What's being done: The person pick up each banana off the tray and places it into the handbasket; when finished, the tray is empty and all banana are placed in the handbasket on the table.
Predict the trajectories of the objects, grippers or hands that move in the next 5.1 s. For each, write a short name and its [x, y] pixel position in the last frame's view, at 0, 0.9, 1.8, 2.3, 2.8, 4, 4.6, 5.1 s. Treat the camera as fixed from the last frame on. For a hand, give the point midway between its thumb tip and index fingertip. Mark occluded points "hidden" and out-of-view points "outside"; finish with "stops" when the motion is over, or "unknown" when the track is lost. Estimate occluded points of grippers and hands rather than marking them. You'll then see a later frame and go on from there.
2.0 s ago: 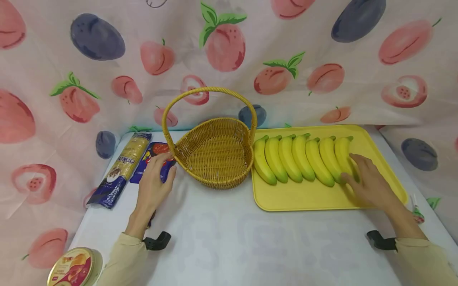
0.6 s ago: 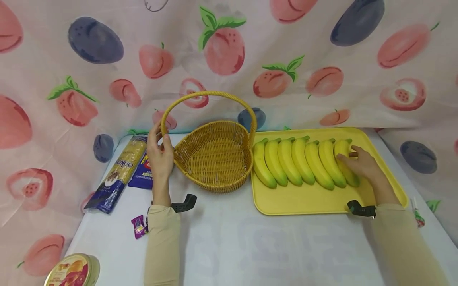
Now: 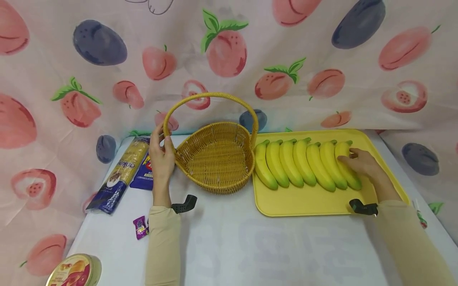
yellow banana: [345, 164] [335, 165] [307, 170] [292, 169] [276, 168] [222, 155] [204, 154] [201, 163]
right hand: [346, 152] [337, 152] [309, 158] [295, 158] [278, 160] [223, 144] [203, 146] [201, 155]

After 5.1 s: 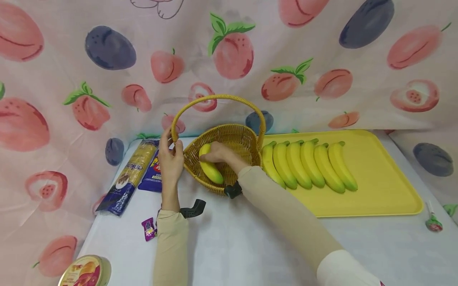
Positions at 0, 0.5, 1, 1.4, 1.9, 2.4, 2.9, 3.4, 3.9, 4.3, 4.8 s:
yellow banana: [339, 165] [339, 165] [339, 165] [339, 165] [339, 165] [339, 165] [339, 165] [339, 165] [339, 165] [330, 159] [331, 156]
right hand: [207, 157] [206, 161] [214, 154] [225, 157] [241, 167] [273, 159] [308, 151] [331, 149] [344, 154] stops

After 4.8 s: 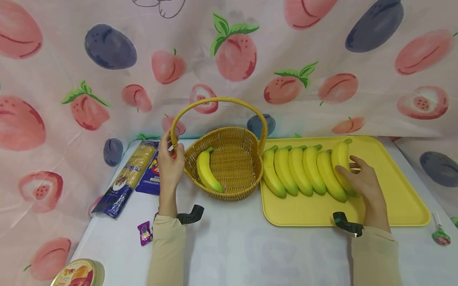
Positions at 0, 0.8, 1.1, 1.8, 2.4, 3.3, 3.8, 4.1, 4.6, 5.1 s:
yellow banana: [341, 165] [325, 166] [316, 166] [295, 168] [271, 174] [246, 167] [232, 155] [226, 156] [223, 162] [221, 169]
right hand: [344, 161] [326, 157] [317, 158] [298, 167] [277, 178] [247, 162] [233, 146] [226, 145] [222, 155] [221, 156]

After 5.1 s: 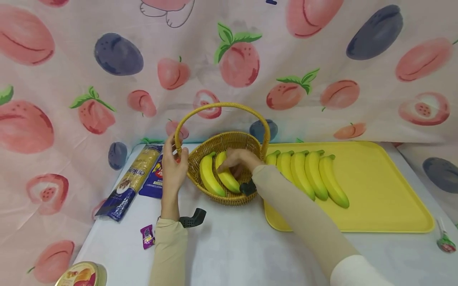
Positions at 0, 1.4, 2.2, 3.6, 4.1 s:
right hand: [223, 160] [244, 156] [286, 162] [330, 167] [330, 167]

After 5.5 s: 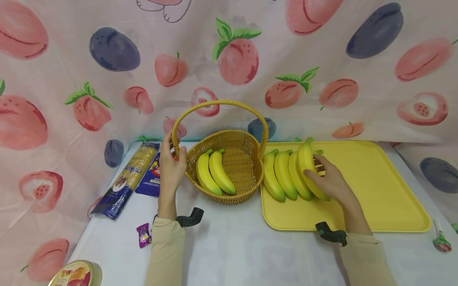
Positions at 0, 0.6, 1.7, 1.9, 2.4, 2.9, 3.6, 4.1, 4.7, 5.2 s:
yellow banana: [308, 169] [288, 171] [248, 171] [245, 167] [235, 160] [232, 163] [231, 169] stops
right hand: [308, 162] [289, 168] [248, 165] [244, 157] [233, 149] [231, 154] [228, 160] [229, 151] [241, 157] [260, 158]

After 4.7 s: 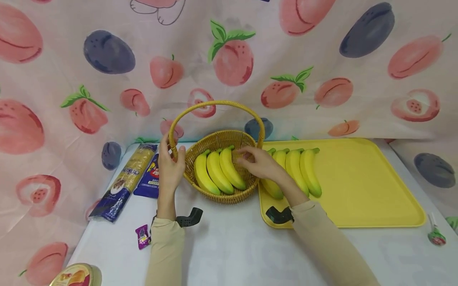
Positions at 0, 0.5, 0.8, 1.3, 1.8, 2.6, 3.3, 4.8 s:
yellow banana: [308, 172] [308, 172] [308, 172] [308, 172] [308, 172] [308, 172] [307, 168] [287, 161]
right hand: [238, 156] [256, 158] [269, 159] [286, 160] [303, 159] [313, 159] [314, 161] [290, 166]

